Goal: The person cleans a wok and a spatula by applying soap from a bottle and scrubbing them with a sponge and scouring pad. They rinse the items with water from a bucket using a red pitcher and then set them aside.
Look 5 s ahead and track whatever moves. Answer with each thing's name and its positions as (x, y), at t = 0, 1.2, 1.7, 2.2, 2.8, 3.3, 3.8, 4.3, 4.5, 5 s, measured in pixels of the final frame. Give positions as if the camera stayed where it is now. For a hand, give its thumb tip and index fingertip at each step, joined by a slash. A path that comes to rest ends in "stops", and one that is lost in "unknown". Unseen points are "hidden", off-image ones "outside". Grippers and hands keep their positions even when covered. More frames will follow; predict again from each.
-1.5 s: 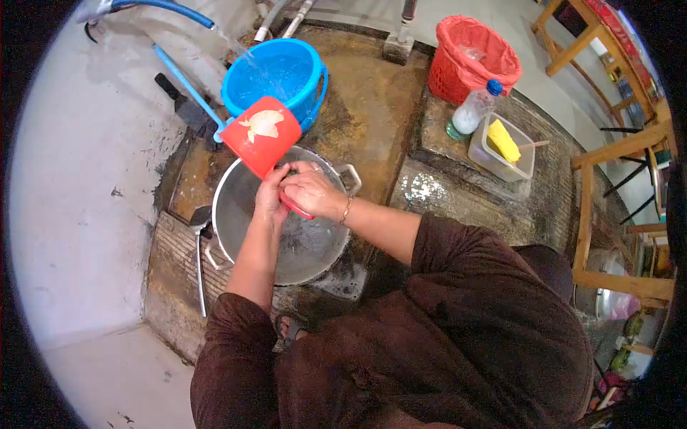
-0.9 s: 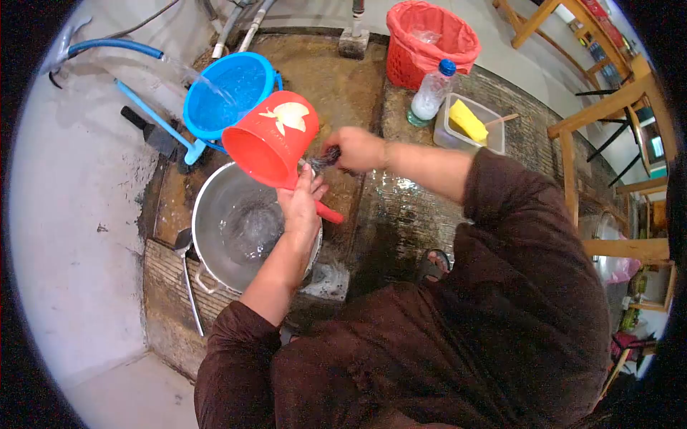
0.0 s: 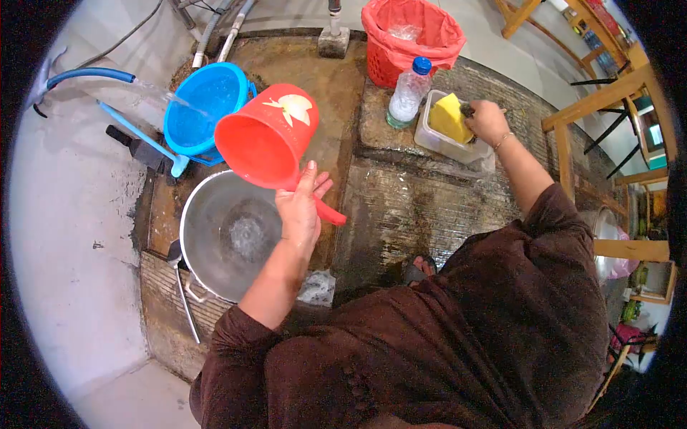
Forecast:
red plastic pitcher: (268, 136) (237, 138) (141, 136) (189, 99) (166, 131) (131, 201) (144, 203) (173, 189) (171, 176) (156, 159)
dark scouring pad: (467, 110) (463, 126) stops
metal spatula: (180, 282) (180, 282) (178, 282) (176, 282) (156, 278) (195, 251) (172, 244) (202, 254) (211, 248) (172, 222)
left hand: (311, 164)/(301, 158) (273, 161)/(273, 159) (146, 183)/(185, 191) (183, 298)/(177, 297) (162, 290)/(161, 294) (191, 248)/(200, 255) (169, 230)/(182, 216) (203, 231)/(201, 233) (207, 231)/(204, 227) (174, 214)/(166, 214)
right hand: (471, 118)/(472, 113) (445, 108)/(448, 108) (164, 200)/(176, 199) (210, 119)/(216, 113) (179, 129)/(189, 128) (158, 228)/(167, 225) (177, 253)/(176, 249) (206, 236)/(209, 231) (203, 224)/(209, 219) (188, 206)/(195, 205)

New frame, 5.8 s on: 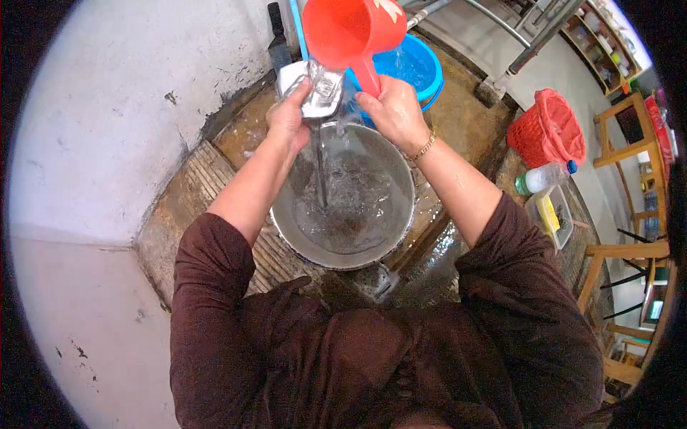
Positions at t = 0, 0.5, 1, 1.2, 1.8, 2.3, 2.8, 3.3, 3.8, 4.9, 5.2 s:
red plastic pitcher: (352, 28) (340, 36) (424, 48) (392, 52) (330, 66) (385, 42) (376, 72) (365, 45) (341, 37) (416, 93) (404, 228)
metal spatula: (317, 129) (326, 131) (322, 131) (326, 107) (275, 113) (259, 131) (285, 111) (320, 131) (322, 130) (270, 92) (237, 109)
left hand: (307, 82)/(312, 80) (318, 100)/(317, 87) (303, 89)/(301, 80) (277, 64)/(284, 53) (292, 104)/(295, 104) (256, 99)/(264, 112) (280, 84)/(297, 96) (316, 88)/(330, 106) (321, 109)/(322, 104) (275, 70)/(273, 70) (246, 67)/(241, 76)
right hand: (360, 96)/(372, 95) (372, 105)/(378, 96) (366, 122)/(371, 108) (343, 134)/(341, 115) (315, 148)/(321, 137) (390, 100)/(402, 107) (386, 89)/(391, 88) (368, 93)/(374, 98) (337, 95)/(340, 94) (399, 152)/(404, 150) (419, 237)/(410, 230)

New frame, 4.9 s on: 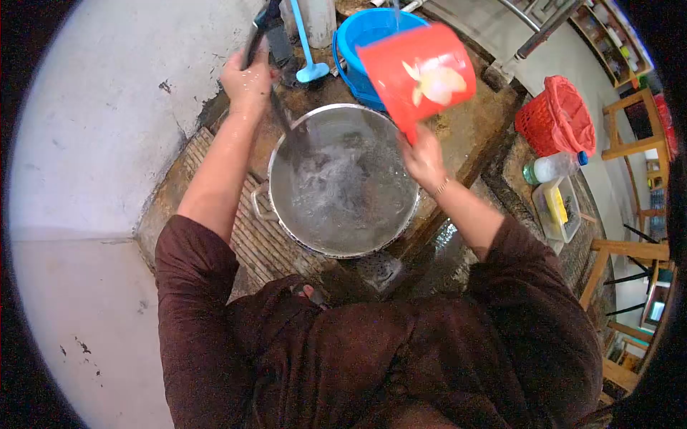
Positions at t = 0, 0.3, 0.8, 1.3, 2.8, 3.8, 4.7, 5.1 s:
red plastic pitcher: (419, 73) (406, 215) (433, 183) (430, 133) (420, 35) (378, 21) (332, 5) (350, 9)
metal spatula: (262, 75) (226, 94) (299, 167) (281, 220) (246, 57) (277, 84) (312, 70) (303, 64)
large metal wok with black underside: (343, 181) (343, 181) (343, 181) (331, 166) (302, 123) (316, 133) (322, 130) (328, 116)
left hand: (266, 52)/(264, 52) (234, 51)/(229, 60) (307, 185)/(301, 167) (326, 233)/(314, 199) (260, 76)/(252, 64) (296, 85)/(302, 67) (302, 69)/(323, 53) (307, 63)/(323, 49)
right hand: (401, 135)/(406, 133) (422, 226)/(412, 218) (394, 230)/(394, 227) (389, 193)/(388, 186) (434, 63)/(441, 73) (399, 58)/(410, 64) (378, 41)/(385, 33) (399, 41)/(405, 35)

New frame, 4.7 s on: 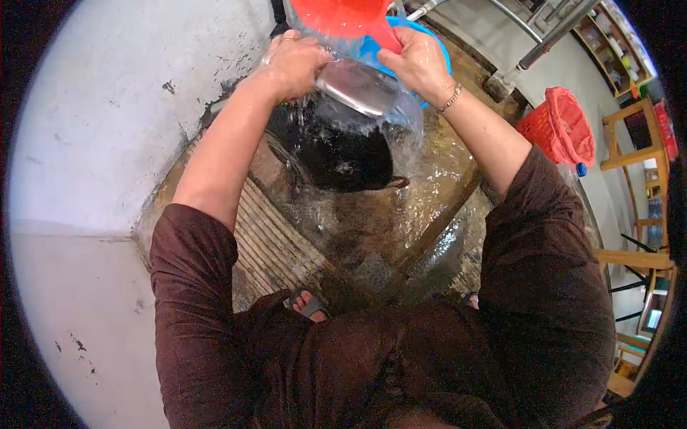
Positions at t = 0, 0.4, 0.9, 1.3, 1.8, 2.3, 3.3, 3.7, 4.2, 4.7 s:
red plastic pitcher: (339, 13) (357, 18) (412, 47) (377, 62) (376, 33) (365, 43) (434, 41) (433, 62) stops
metal spatula: (317, 77) (308, 71) (328, 78) (323, 82) (333, 80) (333, 75) (291, 74) (247, 99) (193, 107) (235, 113)
large metal wok with black underside: (324, 137) (332, 122) (336, 130) (328, 131) (337, 132) (339, 133) (355, 126) (344, 100) (333, 91) (369, 95)
left hand: (307, 76)/(329, 61) (312, 70)/(328, 56) (331, 79)/(345, 67) (324, 82)/(336, 72) (332, 81)/(343, 69) (336, 82)/(345, 71) (302, 74)/(310, 67) (271, 59)/(268, 55) (191, 67)/(201, 58) (237, 78)/(247, 75)
right hand: (384, 51)/(391, 43) (404, 52)/(410, 46) (426, 68)/(427, 65) (389, 77)/(398, 81) (395, 59)/(403, 69) (399, 71)/(399, 66) (459, 68)/(471, 71) (449, 66)/(457, 75) (482, 62)/(457, 72) (491, 71)/(470, 70)

